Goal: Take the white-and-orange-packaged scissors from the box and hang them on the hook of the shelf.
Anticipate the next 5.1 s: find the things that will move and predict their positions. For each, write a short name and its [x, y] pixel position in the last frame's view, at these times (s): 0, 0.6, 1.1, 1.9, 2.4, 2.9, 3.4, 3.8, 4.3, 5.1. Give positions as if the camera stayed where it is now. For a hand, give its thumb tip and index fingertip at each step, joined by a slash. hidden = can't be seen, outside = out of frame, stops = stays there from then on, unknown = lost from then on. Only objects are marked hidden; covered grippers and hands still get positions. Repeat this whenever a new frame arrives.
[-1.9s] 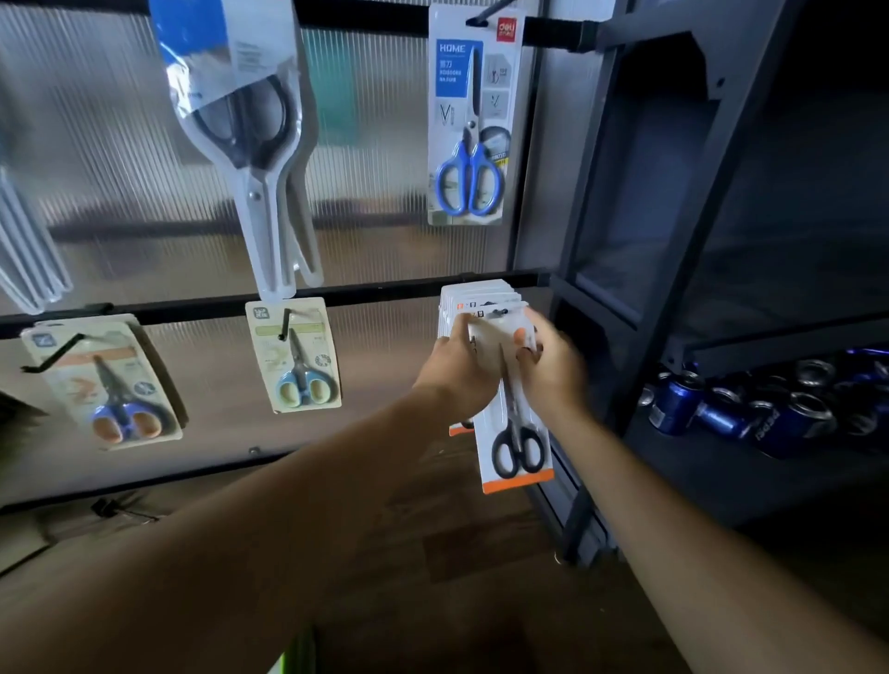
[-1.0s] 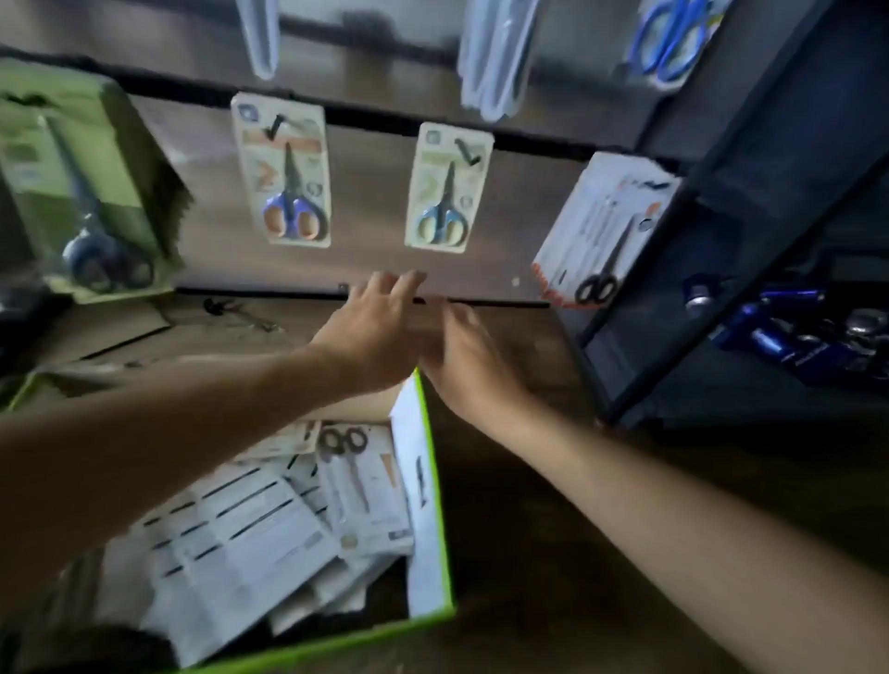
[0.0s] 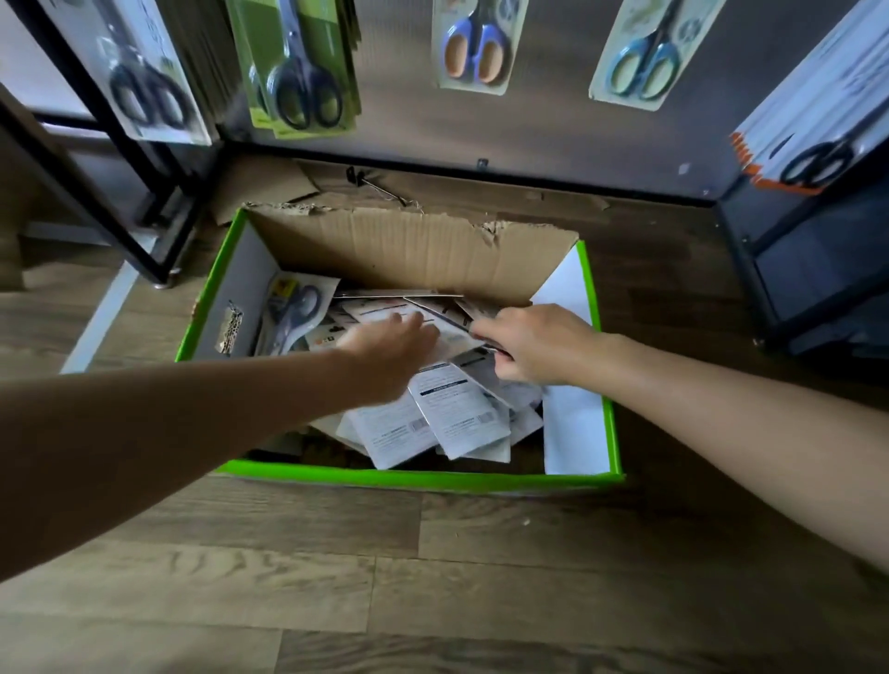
white-and-orange scissors pack: hidden hidden hidden hidden [371, 254] [436, 283] [490, 286] [463, 311] [422, 286] [526, 160]
white-and-orange scissors pack: hidden hidden hidden hidden [438, 165] [434, 179] [463, 256] [414, 282] hidden hidden
white-and-tan scissors pack: [465, 327] [489, 350] [500, 344] [520, 346] [533, 345] stops
left hand: [408, 354]/[431, 328] [396, 443]/[455, 366] [476, 400]/[491, 356] [429, 360]/[461, 337] [402, 219]/[399, 198] [426, 243]/[422, 204] [365, 220]/[372, 212] [394, 131]/[435, 211] [470, 281]/[447, 238] [466, 104]/[427, 70]
right hand: [502, 351]/[482, 330] [496, 402]/[474, 363] [512, 369]/[483, 334] [515, 363]/[471, 323] [462, 205]/[481, 161] [415, 240]/[461, 147] [484, 229]/[484, 205] [459, 252]/[441, 211] [455, 179]/[497, 176] [509, 243]/[514, 235]

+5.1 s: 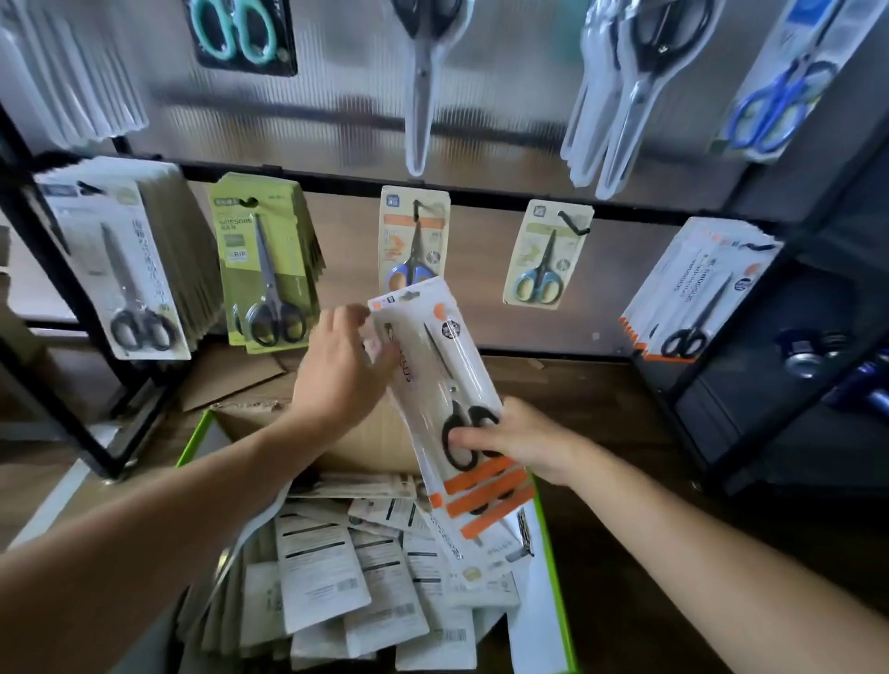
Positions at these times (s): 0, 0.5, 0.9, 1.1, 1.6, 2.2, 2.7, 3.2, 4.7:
white-and-orange scissors pack: [444, 382] [421, 397] [545, 373] [634, 356] [777, 346] [774, 329] [749, 310] [780, 260] hidden
white-and-orange scissors pack: hidden [442, 502] [511, 414] [576, 385] [708, 360] [727, 343] [730, 336] [727, 337] [740, 291]
left hand: [398, 339]/[369, 315] [388, 353]/[406, 370] [509, 327]/[519, 334] [581, 312]/[583, 319] [729, 302]/[720, 311] [721, 283]/[710, 297] [730, 282]/[720, 293] [723, 272]/[720, 281] [700, 270]/[706, 274]
right hand: [441, 441]/[448, 427] [428, 410]/[427, 428] [521, 330]/[528, 332] [604, 320]/[607, 323] [736, 313]/[778, 268] [762, 302]/[793, 262] [730, 300]/[763, 260] [719, 291]/[728, 282] [753, 284]/[769, 284]

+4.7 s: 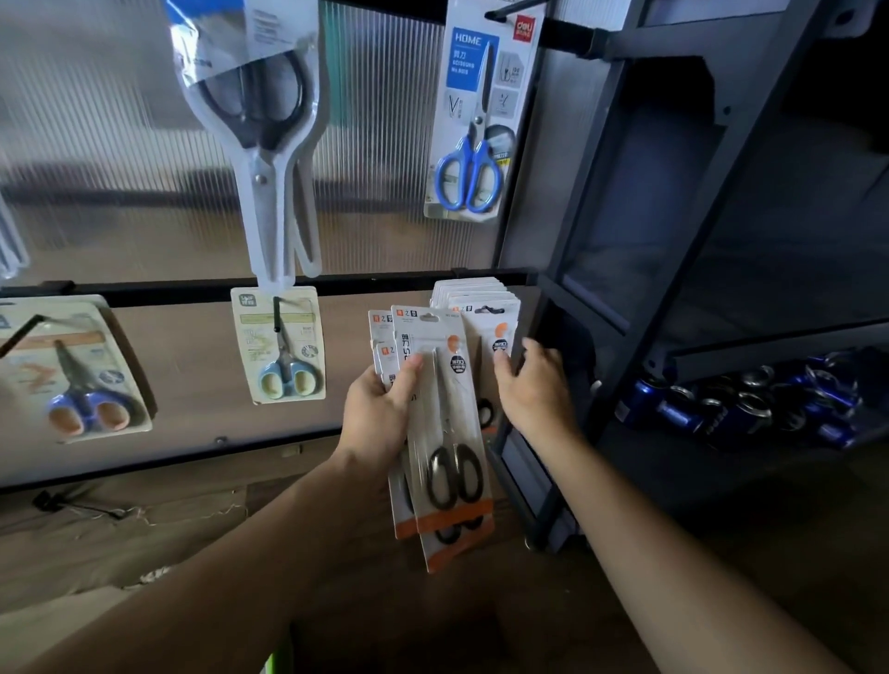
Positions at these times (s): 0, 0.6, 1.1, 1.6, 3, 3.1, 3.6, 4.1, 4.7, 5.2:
white-and-orange scissors pack: [442, 417] [483, 406] [497, 384] [486, 371] hidden hidden hidden hidden hidden hidden
white-and-orange scissors pack: hidden [446, 480] [412, 448] [425, 454] [501, 374] [511, 338] hidden hidden hidden hidden
white-and-orange scissors pack: hidden [407, 350] [384, 331] [394, 335] [443, 418] [456, 413] [504, 398] [481, 374] [493, 379] [493, 379]
left hand: [417, 354]/[425, 357] [430, 362]/[439, 366] [391, 352]/[394, 369] [401, 351]/[408, 366] [424, 335]/[441, 367] [440, 336]/[460, 361] [481, 348]/[477, 363] [472, 369]/[452, 387] [237, 562]/[220, 493] outside
right hand: [497, 349]/[520, 341] [470, 378]/[514, 330] [488, 365]/[529, 323] [487, 371]/[536, 338] [492, 363]/[537, 343] [508, 349]/[532, 335] [499, 347]/[536, 308] [481, 353]/[537, 314] [266, 551]/[298, 465] outside

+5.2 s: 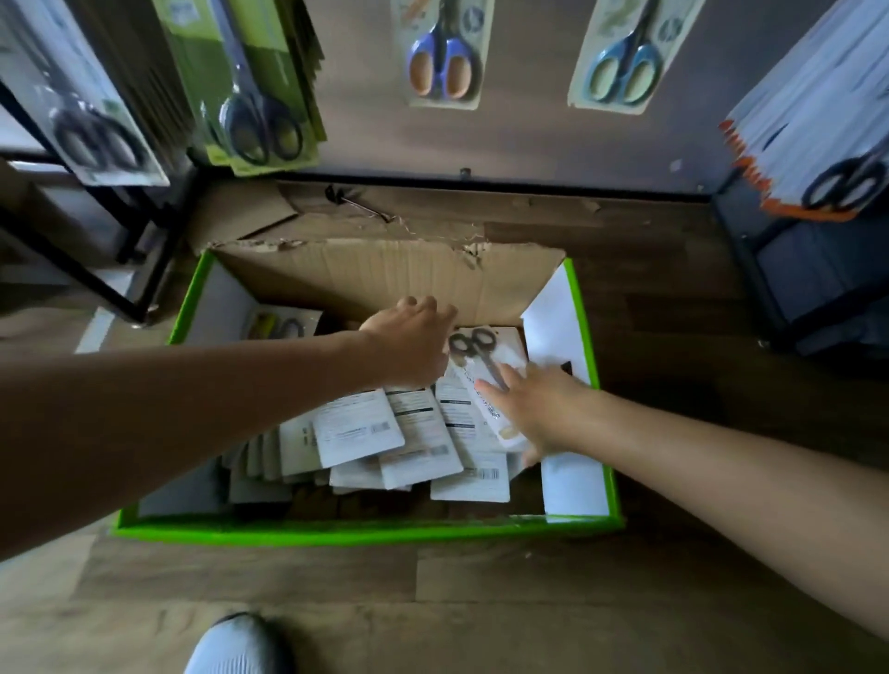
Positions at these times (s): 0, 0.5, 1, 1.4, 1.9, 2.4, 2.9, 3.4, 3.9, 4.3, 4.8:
bunch of white-and-orange scissors packs: hidden [386, 425] [422, 358] [408, 318] [369, 366] [351, 408] [350, 366] [292, 454] [230, 484] [231, 497] [250, 490]
white-and-orange scissors pack: hidden hidden hidden hidden hidden hidden [443, 318] [358, 357] [271, 381] [266, 386] [279, 378]
white-and-orange scissors pack: hidden hidden hidden hidden hidden hidden hidden hidden [383, 337] [374, 340] [374, 296]
white-and-tan scissors pack: [493, 378] [484, 377] [474, 374] [481, 386] stops
left hand: [448, 348]/[451, 317] [392, 502]/[423, 422] [420, 361]/[410, 366] [427, 234]/[392, 244] [384, 330]/[380, 315] [363, 361]/[356, 353] [363, 326]/[361, 311] [334, 283]/[370, 333] [272, 352]/[271, 356] [273, 352]/[266, 351] [278, 341]/[279, 339]
right hand: [519, 465]/[479, 374] [492, 441]/[473, 381] [452, 420]/[438, 342] [418, 325]/[429, 264] [423, 353]/[446, 359] [488, 442]/[458, 403] [482, 237]/[490, 261] [429, 253]/[421, 273] [417, 379]/[422, 324] [455, 373]/[428, 344] [435, 336]/[389, 286]

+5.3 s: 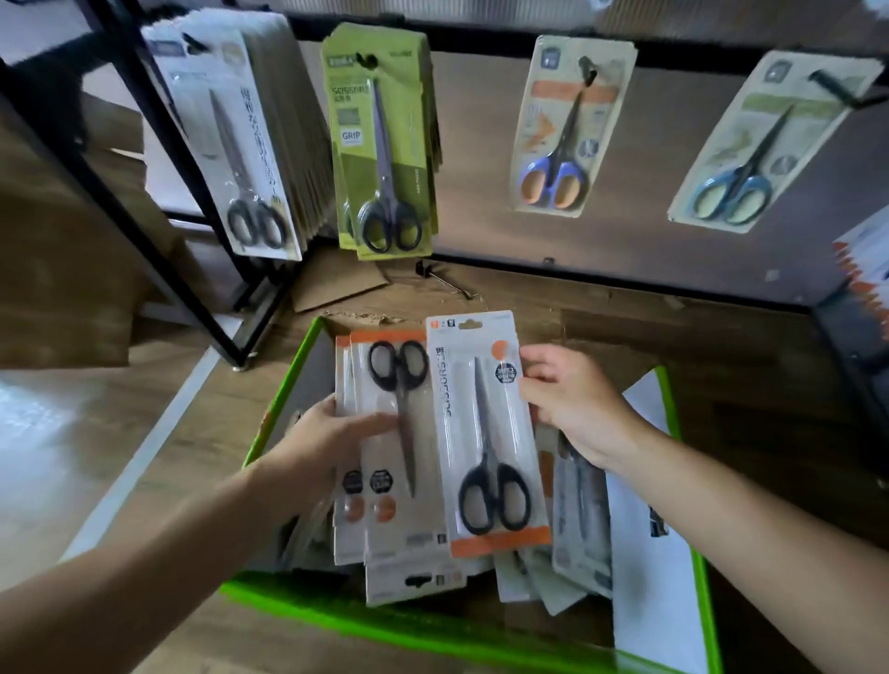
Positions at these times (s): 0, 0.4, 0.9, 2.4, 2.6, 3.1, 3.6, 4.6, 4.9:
bunch of white-and-orange scissors packs: [354, 479] [373, 476] [366, 478] [313, 504] [335, 513] [375, 515] [309, 527] [334, 495] [427, 480]
white-and-orange scissors pack: [400, 445] [428, 463] [424, 444] [340, 483] [358, 485] hidden hidden hidden hidden
white-and-orange scissors pack: [486, 434] [516, 437] [497, 406] [393, 465] [406, 467] [390, 485] [333, 503] hidden hidden
white-and-orange scissors pack: hidden hidden hidden [464, 400] [488, 399] [433, 456] [377, 449] [411, 438] [480, 437]
white-and-orange scissors pack: hidden hidden hidden hidden hidden hidden hidden [556, 408] [547, 457]
left hand: [398, 425]/[391, 417] [423, 408]/[431, 404] [408, 392]/[416, 402] [357, 433]/[352, 429] [367, 439]/[365, 436] [386, 436]/[406, 426] [360, 425]/[349, 427] [407, 412]/[394, 401] [511, 404]/[522, 402]
right hand: [496, 372]/[498, 362] [482, 370]/[485, 376] [502, 348]/[484, 355] [522, 422]/[521, 420] [540, 376]/[540, 379] [450, 559]/[443, 524] [445, 473]/[439, 438] [588, 323]/[564, 311] [559, 331]/[547, 318]

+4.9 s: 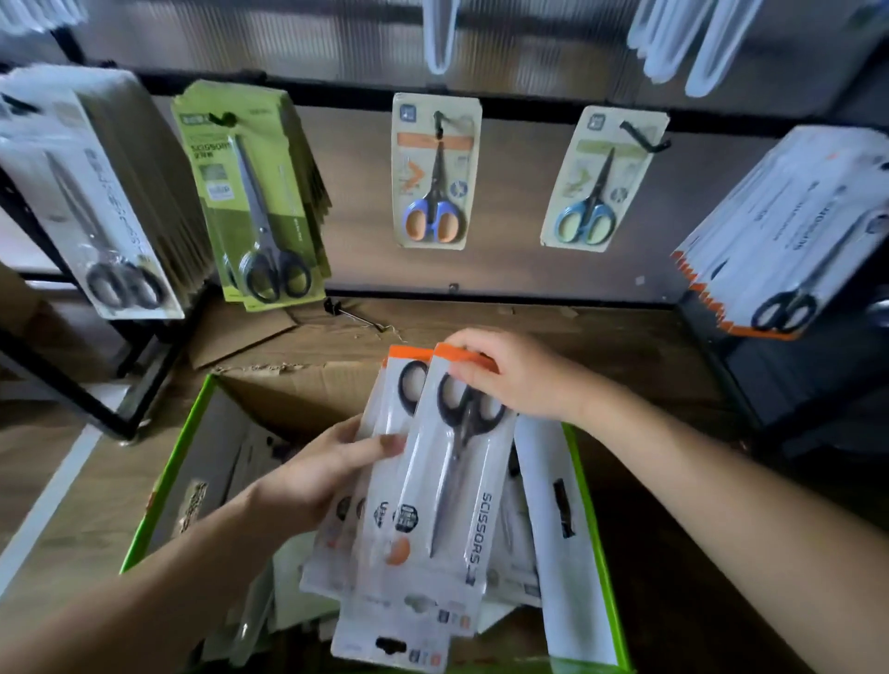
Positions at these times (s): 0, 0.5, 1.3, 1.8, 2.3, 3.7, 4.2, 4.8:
bunch of white-and-orange scissors packs: [333, 535] [426, 494] hidden hidden hidden [751, 203] [793, 182] [764, 180]
white-and-orange scissors pack: [385, 479] [461, 420] hidden hidden hidden [792, 293] [865, 301] outside
white-and-orange scissors pack: [451, 486] [521, 456] [581, 368] [590, 385] [659, 289] [872, 221] outside hidden
left hand: [409, 442]/[425, 436] [490, 399]/[509, 401] [480, 371]/[440, 393] unknown
right hand: [449, 363]/[439, 352] [499, 318]/[509, 299] [586, 409]/[567, 344] [614, 386]/[595, 331] [686, 254]/[730, 150] [870, 225]/[841, 247] [862, 242]/[880, 231] outside

